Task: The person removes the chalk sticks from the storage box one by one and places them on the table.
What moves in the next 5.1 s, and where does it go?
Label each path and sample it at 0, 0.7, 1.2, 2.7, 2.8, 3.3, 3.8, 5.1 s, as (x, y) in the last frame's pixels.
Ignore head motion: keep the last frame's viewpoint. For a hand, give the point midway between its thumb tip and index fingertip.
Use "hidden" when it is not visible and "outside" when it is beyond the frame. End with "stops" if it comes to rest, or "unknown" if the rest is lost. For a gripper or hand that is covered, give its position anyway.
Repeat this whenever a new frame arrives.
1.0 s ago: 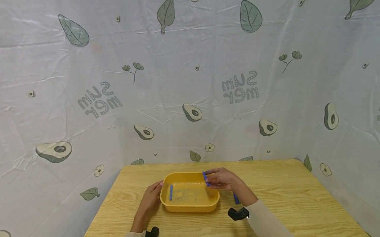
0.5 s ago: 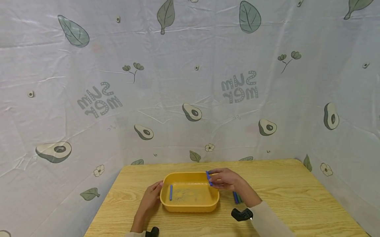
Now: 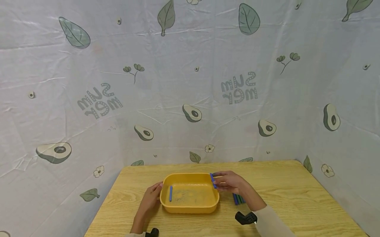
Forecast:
dark blue chalk stick: (214, 181) (220, 181) (226, 182) (243, 188) (245, 189) (248, 191) stops
right hand: (216, 179) (224, 179) (229, 180) (248, 185) (249, 186) (251, 188) (252, 189) (249, 184)

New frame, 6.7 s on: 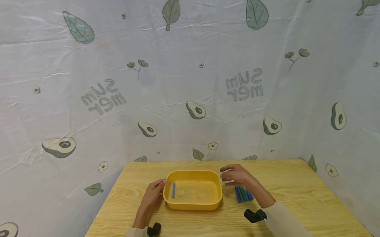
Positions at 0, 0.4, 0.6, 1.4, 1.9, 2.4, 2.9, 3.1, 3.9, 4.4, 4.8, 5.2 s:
right hand: (224, 173) (223, 173) (220, 173) (207, 173) (204, 174) (199, 176) (197, 177) (195, 177) (187, 178) (184, 181) (181, 184) (179, 187)

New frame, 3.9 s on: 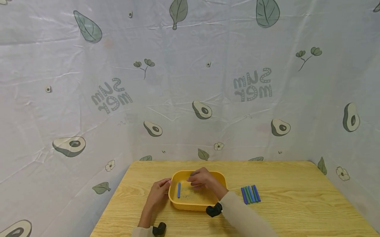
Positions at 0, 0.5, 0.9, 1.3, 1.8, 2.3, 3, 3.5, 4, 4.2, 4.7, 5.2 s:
light blue chalk stick: (179, 190) (179, 190) (179, 190) (179, 190) (179, 190) (181, 191) (191, 185) (205, 178) (230, 177) (235, 177) (251, 183) (259, 190)
right hand: (193, 178) (189, 181) (186, 184) (184, 187) (182, 189) (184, 189) (193, 182) (208, 175) (233, 173) (239, 174) (255, 178) (262, 186)

